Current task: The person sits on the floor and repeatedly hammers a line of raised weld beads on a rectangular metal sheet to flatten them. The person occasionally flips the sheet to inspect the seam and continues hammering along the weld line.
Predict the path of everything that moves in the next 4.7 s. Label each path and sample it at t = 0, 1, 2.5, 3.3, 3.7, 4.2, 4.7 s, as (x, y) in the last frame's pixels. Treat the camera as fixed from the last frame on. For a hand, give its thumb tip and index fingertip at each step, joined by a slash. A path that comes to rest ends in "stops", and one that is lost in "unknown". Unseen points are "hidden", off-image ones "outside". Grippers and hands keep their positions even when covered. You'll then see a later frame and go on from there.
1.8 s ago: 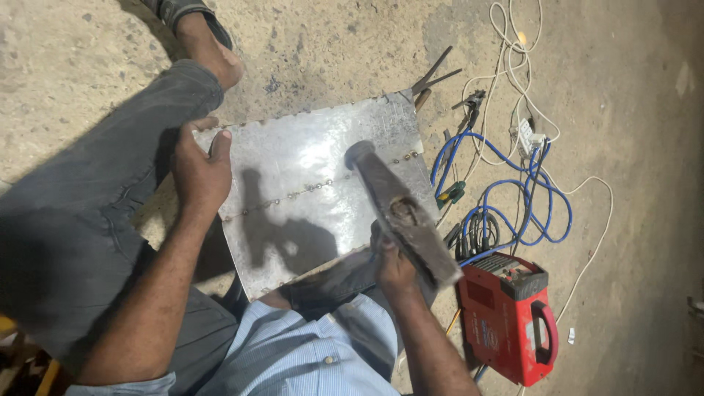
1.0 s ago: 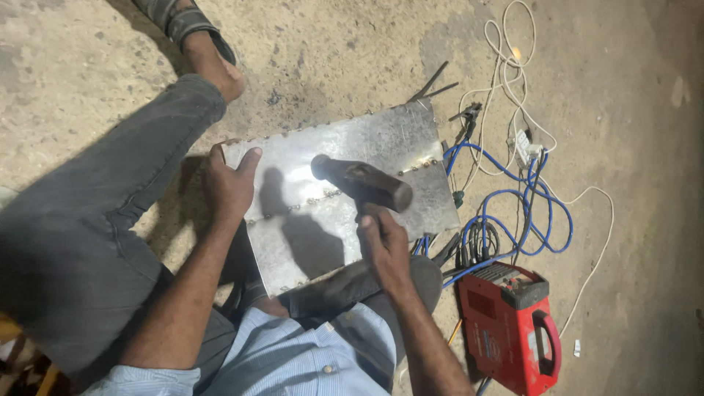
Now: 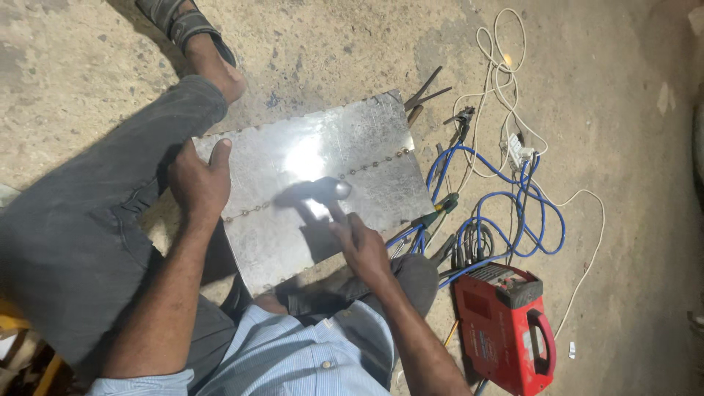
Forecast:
welded rectangular metal sheet: (313, 187) (291, 178) (328, 183) (331, 164) (353, 160) (354, 155) (338, 136)
large hammer with wooden handle: (327, 198) (490, 245) (359, 200) (473, 189) (351, 188) (362, 206) (331, 237)
left hand: (227, 143)/(200, 139) (201, 99)/(175, 95) (248, 130)/(219, 119) (251, 126)/(212, 118) (271, 133)/(228, 123) (256, 135)/(239, 133) (233, 182)/(202, 168)
right hand: (347, 227)/(353, 221) (423, 243)/(416, 239) (352, 237)/(357, 228) (422, 230)/(420, 217) (343, 224)/(349, 217) (330, 228)/(346, 216) (334, 280)/(344, 277)

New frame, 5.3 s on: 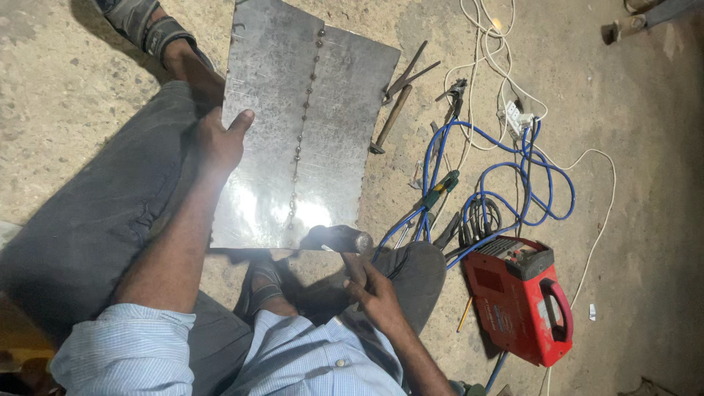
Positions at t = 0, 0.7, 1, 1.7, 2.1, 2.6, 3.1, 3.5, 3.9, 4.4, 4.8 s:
welded rectangular metal sheet: (299, 132) (289, 110) (281, 109) (281, 101) (277, 97) (284, 99) (281, 108) (280, 113) (282, 113) (283, 114) (287, 119)
large hammer with wooden handle: (343, 244) (352, 211) (469, 218) (504, 268) (389, 202) (359, 205) (313, 205) (455, 264) (391, 212) (340, 208) (322, 200)
left hand: (251, 115)/(239, 117) (238, 102)/(216, 109) (229, 95)/(210, 102) (224, 87)/(205, 100) (219, 88)/(190, 81) (225, 92)/(201, 103) (235, 105)/(210, 109) (231, 113)/(206, 121) (232, 107)/(206, 116) (229, 100)/(205, 107) (234, 109)/(211, 116)
right hand: (348, 283)/(358, 265) (353, 227)/(348, 224) (453, 245)/(423, 242) (438, 269)/(410, 254) (391, 244)/(372, 247) (360, 240)/(351, 242) (335, 238)/(340, 222) (418, 256)/(381, 241) (398, 255)/(376, 262) (345, 251)/(340, 262) (335, 234)/(332, 244)

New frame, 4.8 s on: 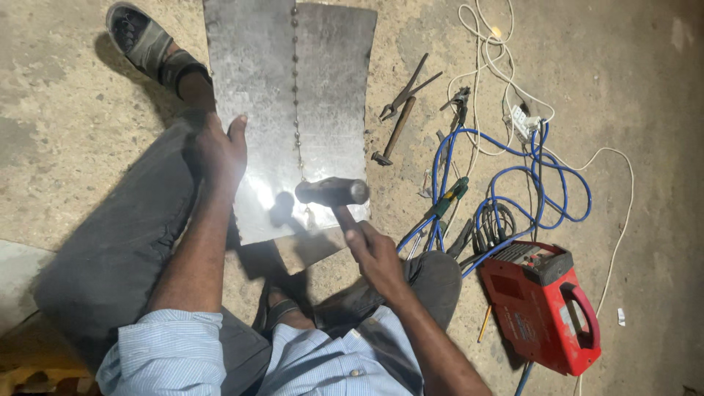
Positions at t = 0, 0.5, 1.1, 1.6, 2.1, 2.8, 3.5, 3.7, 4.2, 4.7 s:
welded rectangular metal sheet: (296, 119) (293, 125) (293, 133) (298, 132) (298, 155) (366, 274) (445, 300) (441, 297) (386, 271) (383, 288)
large hammer with wooden handle: (336, 198) (324, 200) (321, 194) (397, 237) (403, 236) (413, 263) stops
left hand: (243, 115)/(222, 124) (243, 124)/(225, 133) (242, 134)/(222, 140) (242, 126)/(214, 126) (274, 234)/(268, 209) (324, 355)/(343, 339) (523, 293)/(593, 205) (462, 362)/(504, 306) (285, 268)/(271, 247) (278, 303)/(299, 251)
right hand: (351, 231)/(350, 241) (345, 228)/(347, 222) (342, 231)/(355, 221) (402, 281)/(400, 281) (387, 254)/(390, 262) (381, 262)/(422, 235) (506, 297)/(477, 278) (516, 299)/(485, 270) (493, 276)/(461, 249) (456, 284)/(448, 262)

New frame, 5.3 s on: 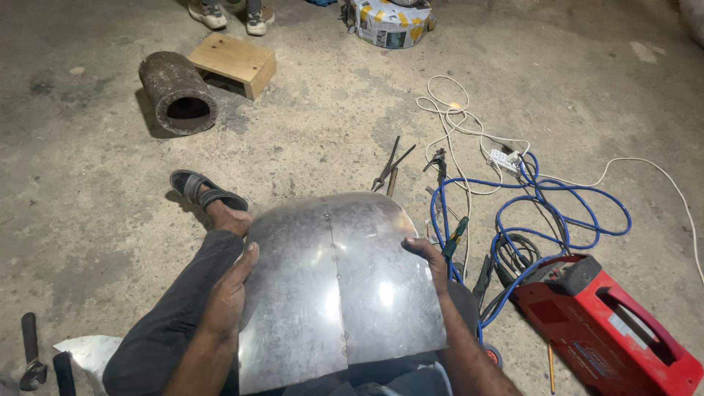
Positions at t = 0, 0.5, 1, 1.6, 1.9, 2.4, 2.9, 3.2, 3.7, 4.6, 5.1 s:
welded rectangular metal sheet: (339, 288) (340, 284) (337, 232) (282, 246) (264, 254) (261, 248) (265, 223) (265, 214) (276, 215) (290, 210) (288, 216)
large hammer with wooden handle: (408, 292) (408, 292) (408, 292) (408, 292) (407, 294) (405, 296) (412, 293) (434, 276) (374, 292) (331, 253) (420, 238)
left hand: (249, 249)/(267, 248) (269, 257)/(276, 248) (281, 258)/(274, 238) (244, 251)/(246, 255) (223, 272)/(218, 280) (211, 251)/(208, 257) (210, 218)/(209, 227) (213, 206)/(213, 213) (222, 199)/(227, 211) (235, 195)/(233, 203) (233, 203)/(235, 213)
right hand: (414, 243)/(406, 244) (415, 238)/(404, 241) (408, 250)/(402, 224) (284, 303)/(261, 279) (336, 264)/(335, 262) (418, 307)/(422, 305) (430, 300)/(428, 289) (421, 297)/(430, 277) (375, 302)/(384, 304) (344, 246)/(348, 251) (364, 253)/(363, 244)

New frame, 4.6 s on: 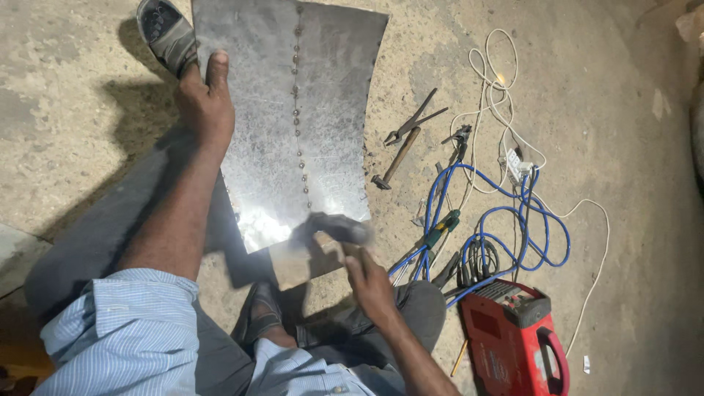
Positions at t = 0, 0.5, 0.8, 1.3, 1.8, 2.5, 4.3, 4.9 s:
welded rectangular metal sheet: (295, 123) (287, 127) (289, 128) (309, 163) (309, 163) (307, 168) (300, 128) (300, 125)
large hammer with wooden handle: (339, 233) (477, 317) (437, 237) (368, 234) (418, 264) (338, 217) (341, 218) (347, 214)
left hand: (222, 57)/(208, 57) (214, 69)/(205, 74) (217, 66)/(209, 82) (248, 88)/(237, 99) (265, 106)/(227, 102) (267, 114)/(233, 112) (244, 86)/(211, 79) (240, 87)/(212, 83)
right hand: (372, 256)/(363, 246) (411, 309)/(404, 278) (420, 279)/(410, 271) (360, 266)/(370, 248) (378, 260)/(382, 235) (340, 251)/(352, 242) (342, 254)/(358, 239) (344, 255)/(354, 246)

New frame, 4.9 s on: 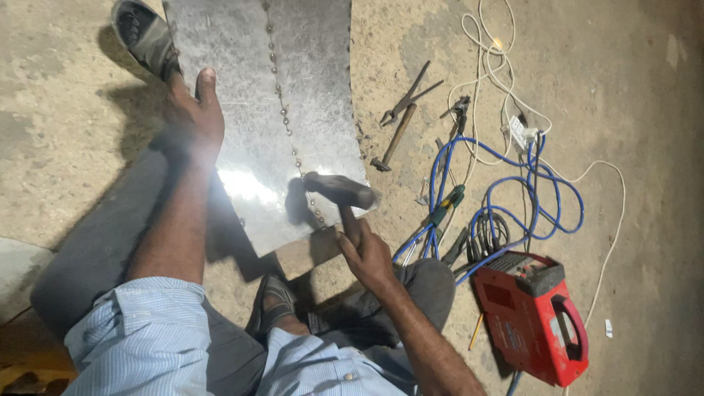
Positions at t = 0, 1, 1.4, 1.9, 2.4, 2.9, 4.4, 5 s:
welded rectangular metal sheet: (280, 110) (267, 96) (254, 89) (249, 92) (242, 95) (255, 106) (286, 136) (294, 152)
large hammer with wooden handle: (341, 197) (548, 285) (374, 217) (356, 207) (335, 218) (349, 222) (503, 248) (442, 254)
left hand: (211, 76)/(182, 75) (187, 59)/(154, 47) (165, 62)/(137, 48) (162, 67)/(138, 62) (150, 76)/(143, 76) (186, 80)/(140, 72) (221, 94)/(195, 95) (234, 105)/(210, 115)
right hand: (341, 239)/(351, 228) (432, 278)/(435, 257) (375, 263)/(378, 249) (350, 250)/(357, 249) (341, 251)/(354, 252) (344, 248)/(345, 240) (438, 254)/(417, 232) (400, 260)/(378, 238)

